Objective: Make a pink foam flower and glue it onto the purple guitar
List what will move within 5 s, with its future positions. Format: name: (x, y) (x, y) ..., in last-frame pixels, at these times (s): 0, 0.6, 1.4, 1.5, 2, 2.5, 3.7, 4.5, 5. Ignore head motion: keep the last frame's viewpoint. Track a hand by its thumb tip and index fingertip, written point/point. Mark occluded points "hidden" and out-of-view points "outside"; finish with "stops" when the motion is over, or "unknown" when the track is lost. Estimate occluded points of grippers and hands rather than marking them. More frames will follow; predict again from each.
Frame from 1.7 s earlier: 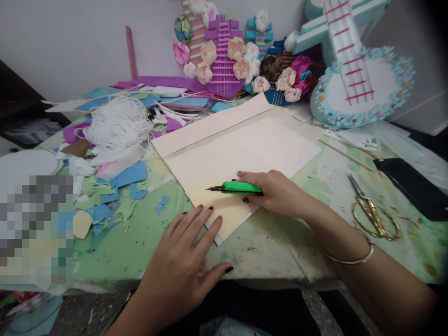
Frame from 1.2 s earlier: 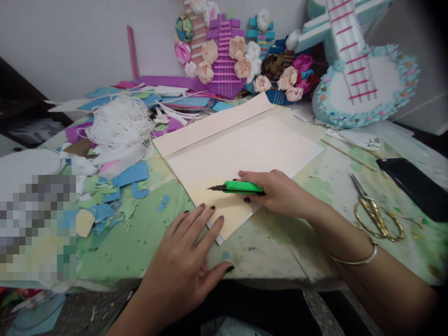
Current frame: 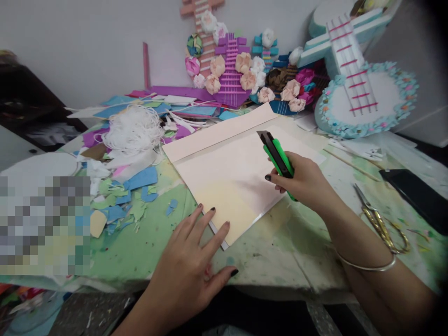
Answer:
green utility knife: (279, 161) (264, 189) (279, 160) (270, 166) (250, 182) (245, 183) (243, 184) stops
small pale yellow sheet: (231, 214) (227, 211) (238, 178) (233, 187) (226, 207) (226, 210) stops
left hand: (225, 262)/(230, 226) (225, 262)/(231, 225) (226, 258)/(221, 222) (224, 259)/(220, 225) (219, 253)/(217, 228) (218, 251)/(217, 228) stops
right hand: (266, 180)/(266, 170) (247, 202)/(244, 200) (255, 178)/(257, 177) (251, 183)/(252, 182) (246, 199)/(245, 199) (247, 201)/(246, 202) (246, 202)/(248, 204) stops

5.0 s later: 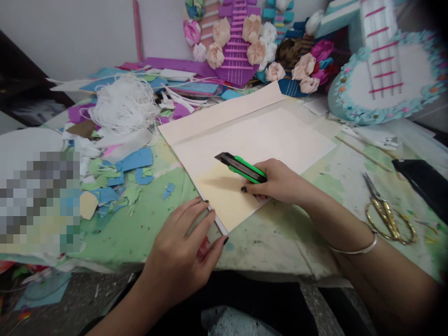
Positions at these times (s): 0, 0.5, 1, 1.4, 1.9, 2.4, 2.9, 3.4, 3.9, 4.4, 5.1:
green utility knife: (246, 171) (245, 171) (245, 170) (245, 171) (245, 172) (245, 172) (245, 171) (252, 169) (263, 169) (271, 166) (304, 133)
small pale yellow sheet: (225, 197) (226, 197) (226, 196) (226, 197) (226, 197) (226, 197) (226, 196) (229, 195) (237, 197) stops
left hand: (217, 235)/(219, 215) (217, 235)/(219, 215) (216, 235)/(219, 216) (216, 235)/(219, 215) (216, 235)/(220, 216) (217, 236)/(219, 216) (220, 239)/(220, 219) (233, 239)/(234, 200) (230, 240)/(234, 202) (246, 240)/(237, 195) (240, 222)/(241, 187)
right hand: (248, 189)/(251, 191) (248, 189)/(252, 190) (247, 188)/(254, 190) (248, 187)/(254, 190) (247, 188)/(255, 190) (246, 188)/(255, 190) (248, 188)/(253, 190) (250, 186)/(247, 182) (257, 167)/(254, 171) (267, 154)/(254, 142) (302, 118)/(284, 120)

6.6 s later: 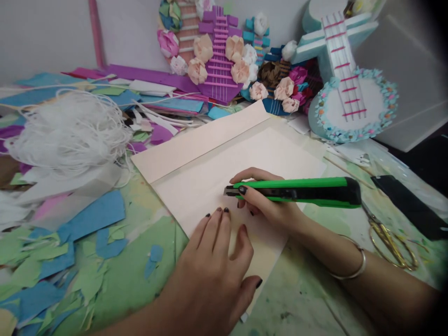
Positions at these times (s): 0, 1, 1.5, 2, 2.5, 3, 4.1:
green utility knife: (294, 191) (294, 200) (298, 206) (298, 209) (298, 210) (299, 214) (304, 217)
right hand: (243, 190)/(233, 183) (239, 200)/(231, 195) (239, 201)/(232, 197) (238, 202)/(230, 198) (240, 203)/(232, 198) stops

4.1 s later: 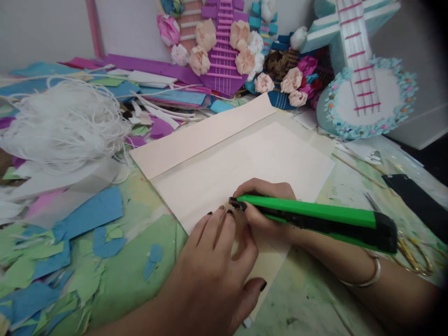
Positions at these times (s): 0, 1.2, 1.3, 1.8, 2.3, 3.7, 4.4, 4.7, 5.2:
green utility knife: (315, 218) (317, 219) (315, 219) (312, 219) (310, 221) (311, 218) (325, 227) (331, 231) (336, 235)
left hand: (260, 278)/(253, 232) (261, 278)/(253, 234) (261, 277)/(253, 232) (260, 280)/(252, 235) (261, 279)/(252, 236) (262, 280)/(253, 235) (260, 278)/(254, 235) (261, 278)/(254, 234) (260, 276)/(245, 225)
right hand: (245, 205)/(237, 200) (246, 207)/(238, 201) (246, 206)/(238, 201) (247, 207)/(238, 202) (250, 209)/(241, 205) (249, 208)/(241, 202) (252, 212)/(241, 207) (253, 215)/(243, 207) (255, 215)/(244, 209)

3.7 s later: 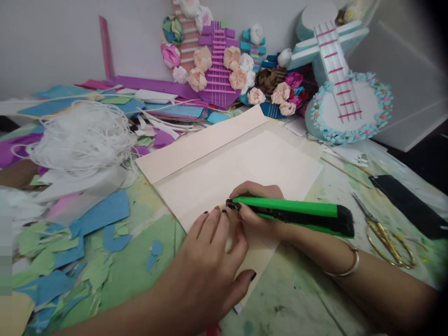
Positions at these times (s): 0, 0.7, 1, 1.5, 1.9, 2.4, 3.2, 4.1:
green utility knife: (292, 213) (302, 219) (306, 222) (310, 225) (313, 229) (314, 233) (318, 238) (321, 239)
left hand: (252, 270)/(244, 231) (250, 269)/(245, 231) (251, 269)/(244, 230) (250, 267)/(236, 222) stops
right hand: (240, 206)/(232, 201) (242, 210)/(233, 205) (242, 212)/(234, 205) (245, 213)/(235, 207) (245, 214)/(234, 209) (244, 214)/(235, 210) (246, 216)/(236, 212) (249, 217)/(239, 213)

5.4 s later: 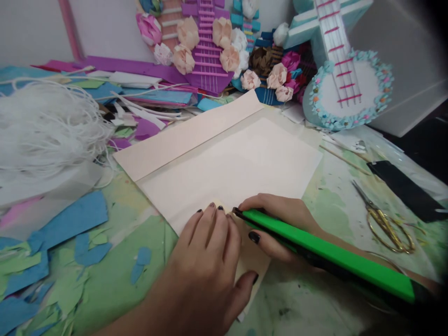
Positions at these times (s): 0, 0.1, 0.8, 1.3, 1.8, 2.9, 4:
green utility knife: (332, 259) (331, 259) (336, 264) (337, 265) (335, 265) (335, 264) (341, 268)
right hand: (257, 233)/(240, 215) (259, 233)/(242, 214) (264, 228)/(245, 215) (264, 229)/(248, 215) (263, 228)/(246, 214) (266, 230)/(246, 217) (269, 233)/(250, 220)

